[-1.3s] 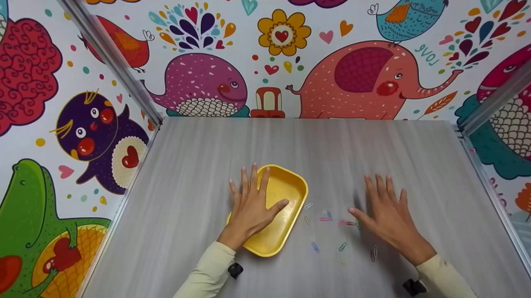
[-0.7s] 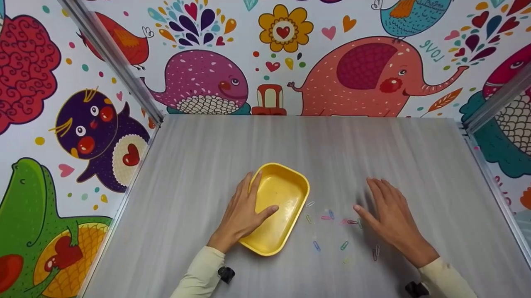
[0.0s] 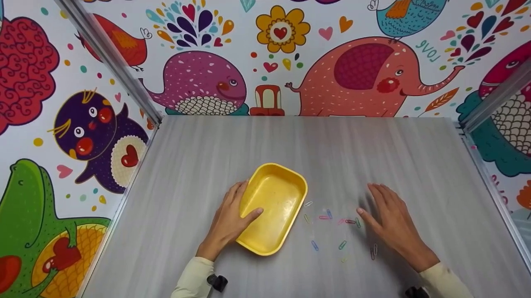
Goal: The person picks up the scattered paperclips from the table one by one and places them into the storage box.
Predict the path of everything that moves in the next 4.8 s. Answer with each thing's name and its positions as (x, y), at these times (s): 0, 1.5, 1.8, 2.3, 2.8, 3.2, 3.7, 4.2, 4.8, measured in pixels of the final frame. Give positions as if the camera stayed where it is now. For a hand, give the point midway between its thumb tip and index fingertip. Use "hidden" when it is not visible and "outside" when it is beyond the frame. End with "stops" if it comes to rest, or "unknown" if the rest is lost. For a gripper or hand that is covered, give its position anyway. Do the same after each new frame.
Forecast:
left hand: (255, 198) (244, 223) stops
right hand: (364, 201) (372, 212) (373, 213) (371, 216) (359, 226) (359, 228) (360, 230) (361, 229) (352, 228)

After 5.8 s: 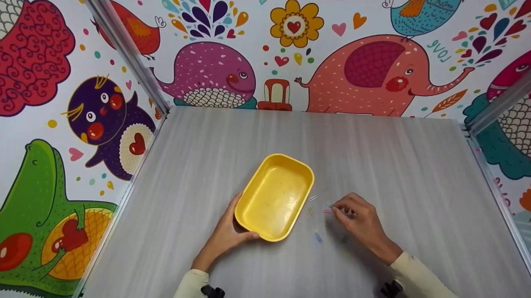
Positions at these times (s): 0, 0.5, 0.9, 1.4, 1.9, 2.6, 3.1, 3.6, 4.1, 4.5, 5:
green paperclip: (329, 206) (315, 208) (306, 207) (296, 202) (285, 204) (277, 202) (270, 202) (265, 202) (260, 202) stops
right hand: (332, 214) (320, 214) (308, 212) (299, 209) (288, 209) (281, 206) (270, 205) (263, 203) (259, 203) (257, 202) (267, 192)

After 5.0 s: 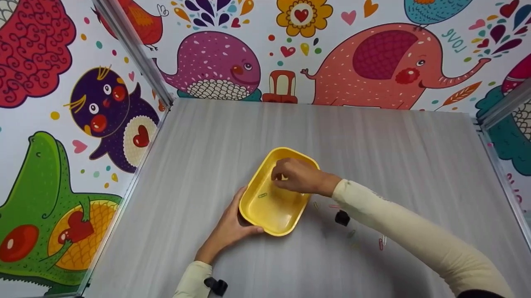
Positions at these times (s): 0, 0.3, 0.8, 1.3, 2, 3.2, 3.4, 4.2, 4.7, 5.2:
right hand: (272, 186) (287, 186) (329, 190) (354, 204) (361, 215) (364, 218) (362, 217) (365, 221) (365, 219) (363, 212)

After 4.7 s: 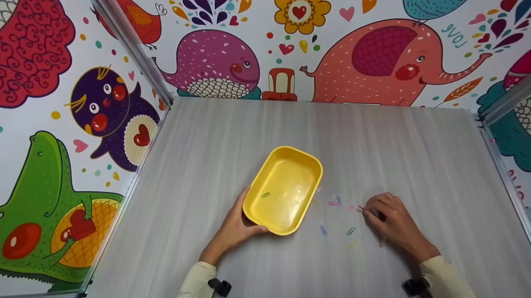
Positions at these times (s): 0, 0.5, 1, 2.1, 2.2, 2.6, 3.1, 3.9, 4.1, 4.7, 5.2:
red paperclip: (362, 209) (360, 201) (348, 198) (330, 193) (328, 193) (321, 190) (316, 189) (306, 184) (301, 184) (300, 185) (307, 189)
right hand: (364, 216) (362, 209) (352, 208) (332, 202) (330, 201) (324, 199) (314, 194) (308, 191) (304, 191) (299, 191) (305, 187)

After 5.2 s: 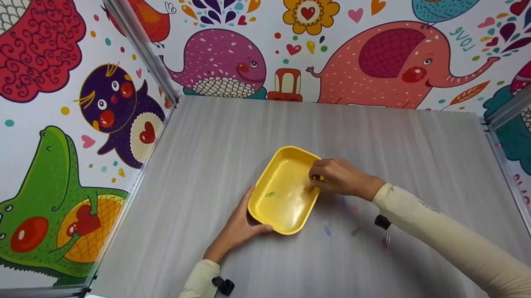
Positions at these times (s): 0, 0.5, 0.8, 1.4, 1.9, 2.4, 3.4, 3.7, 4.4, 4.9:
right hand: (310, 187) (327, 184) (335, 191) (341, 200) (345, 204) (352, 207) (355, 213) stops

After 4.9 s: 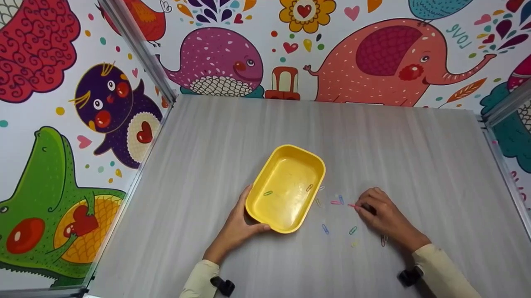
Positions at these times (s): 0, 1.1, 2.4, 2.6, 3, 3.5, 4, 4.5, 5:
pink paperclip: (352, 205) (340, 198) (321, 189) (317, 187) (312, 185) (302, 184) (294, 183) (287, 182) (282, 182)
right hand: (355, 212) (346, 205) (322, 194) (320, 193) (312, 191) (305, 189) (295, 189) (290, 187) (286, 187)

